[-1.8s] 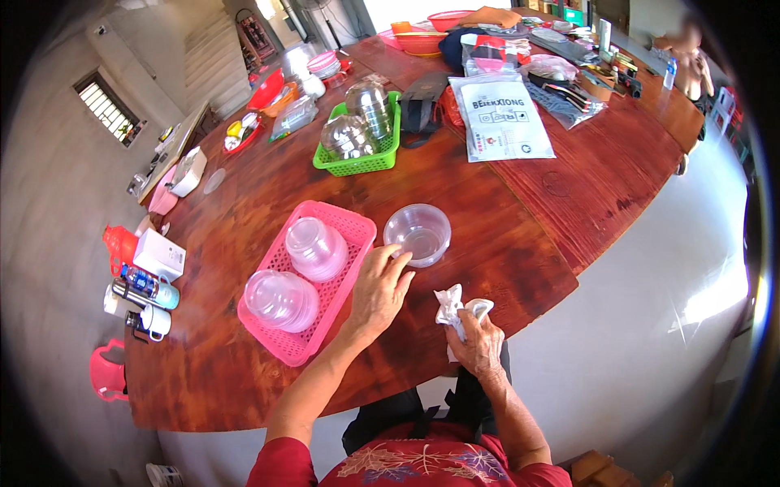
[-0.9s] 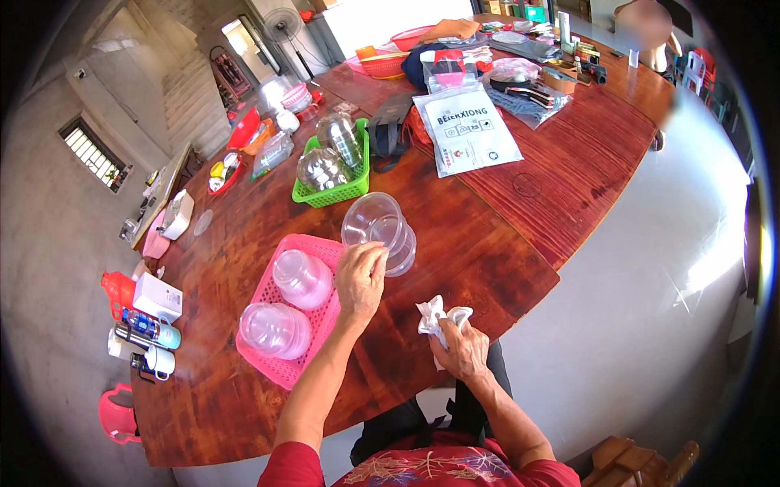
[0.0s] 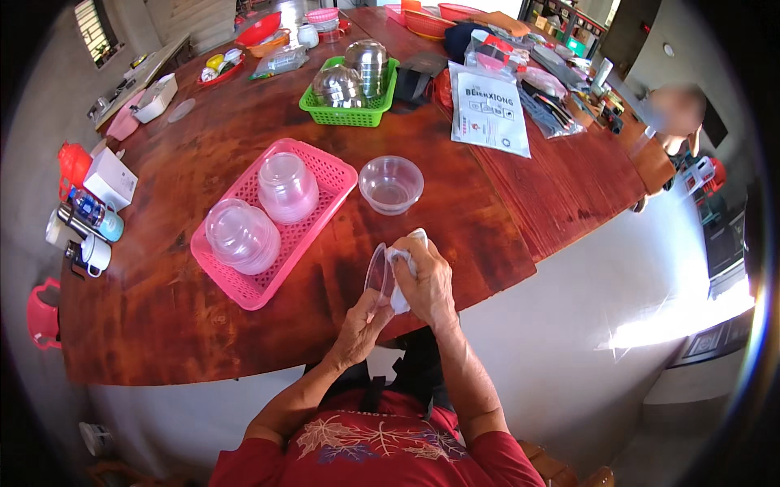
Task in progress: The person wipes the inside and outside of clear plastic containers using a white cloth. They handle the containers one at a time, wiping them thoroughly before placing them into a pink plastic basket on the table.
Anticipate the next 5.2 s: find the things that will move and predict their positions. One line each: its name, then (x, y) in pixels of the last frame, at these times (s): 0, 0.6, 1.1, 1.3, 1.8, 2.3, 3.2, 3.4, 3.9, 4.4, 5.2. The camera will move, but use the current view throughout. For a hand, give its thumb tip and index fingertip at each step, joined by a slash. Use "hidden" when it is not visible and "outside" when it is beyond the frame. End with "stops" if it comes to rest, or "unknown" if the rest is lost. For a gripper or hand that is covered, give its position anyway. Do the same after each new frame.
clear plastic container: (389, 276) (377, 280) (379, 277) (375, 283) (373, 279) (374, 285) (370, 294) (372, 298) (373, 306) (368, 296) (385, 308)
white cloth: (405, 264) (393, 280) (385, 294) (385, 294) (387, 296) (402, 283) (375, 303) (372, 328) (377, 270) (374, 308) (398, 282)
left hand: (390, 307)/(389, 306) (382, 318)/(394, 308) (372, 317)/(384, 306) (371, 321)/(383, 307) (370, 314)/(382, 303) (379, 325)/(379, 306) (374, 337)/(381, 320) (375, 345)/(381, 326) (378, 342)/(384, 334) (370, 341)/(378, 327) (396, 347)/(401, 341)
right hand: (396, 260)/(398, 245) (388, 295)/(385, 274) (374, 314)/(371, 291) (378, 307)/(374, 285) (375, 312)/(376, 288) (394, 293)/(395, 269) (368, 327)/(365, 305) (365, 345)/(357, 328) (378, 275)/(367, 262) (372, 325)/(361, 311) (401, 285)/(395, 258)

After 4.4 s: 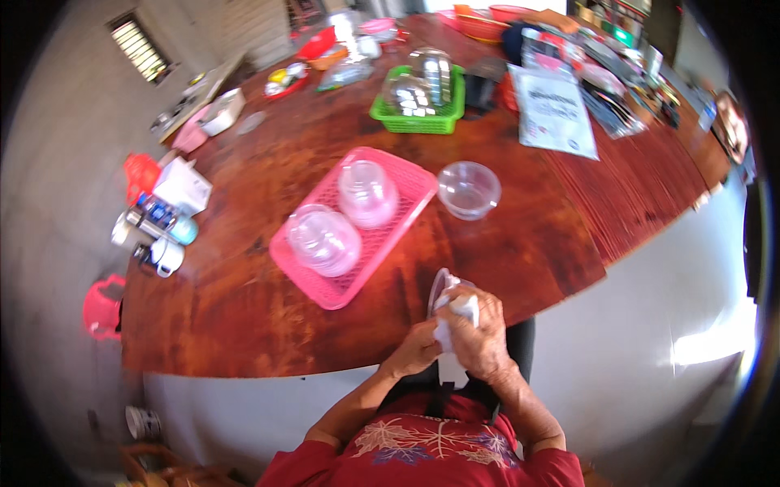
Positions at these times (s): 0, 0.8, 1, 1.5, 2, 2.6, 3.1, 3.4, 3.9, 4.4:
clear plastic container: (448, 300) (464, 312) (468, 304) (482, 339) (474, 304) (460, 319) (463, 325) (450, 303) (452, 298) (456, 296)
white cloth: (455, 310) (479, 285) (453, 331) (507, 311) (439, 326) (456, 303) (489, 297) (497, 289) (489, 287) (471, 313)
left hand: (448, 343)/(456, 331) (472, 350)/(478, 345) (468, 344)/(476, 330) (478, 376)/(488, 361) (468, 342)/(466, 330) (468, 347)/(466, 324) (457, 372)/(446, 357) (437, 334)/(425, 325) (449, 328)/(436, 323) (450, 323)/(438, 317)
right hand: (451, 327)/(442, 313) (482, 288)/(477, 261) (443, 351)/(427, 332) (502, 318)/(492, 291) (441, 344)/(423, 328) (446, 328)/(440, 296) (488, 289)/(476, 271) (497, 292)/(494, 271) (475, 295)/(478, 268) (455, 326)/(450, 310)

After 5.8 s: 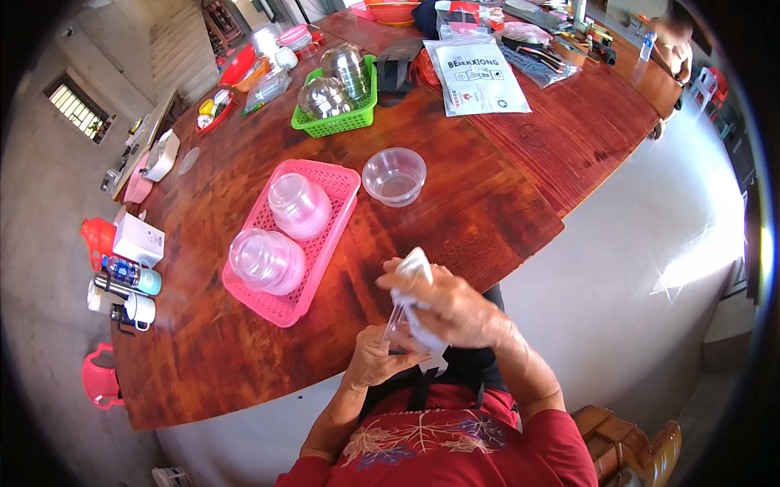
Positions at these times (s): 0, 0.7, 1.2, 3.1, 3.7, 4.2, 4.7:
clear plastic container: (412, 324) (431, 322) (417, 328) (404, 332) (403, 331) (403, 319) (388, 290)
white cloth: (414, 296) (449, 292) (415, 300) (393, 314) (392, 305) (425, 284) (405, 332)
left hand: (425, 359)/(418, 345) (427, 378)/(428, 344) (431, 358)/(428, 322) (421, 366)/(418, 331) (426, 354)/(417, 320) (417, 368)/(409, 348) (383, 309)/(384, 286)
right hand: (413, 312)/(388, 282) (448, 300)/(422, 286) (414, 318)/(395, 286) (399, 335)/(367, 303) (393, 335)/(365, 310) (422, 272)/(403, 253) (381, 352)/(373, 320)

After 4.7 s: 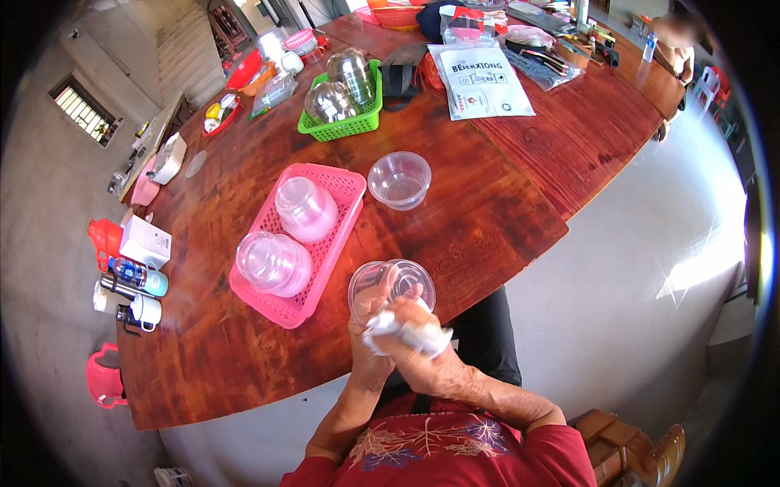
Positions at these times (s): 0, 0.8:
left hand: (386, 311)/(387, 288) (337, 294)/(368, 263)
right hand: (384, 353)/(376, 322) (394, 333)/(380, 315)

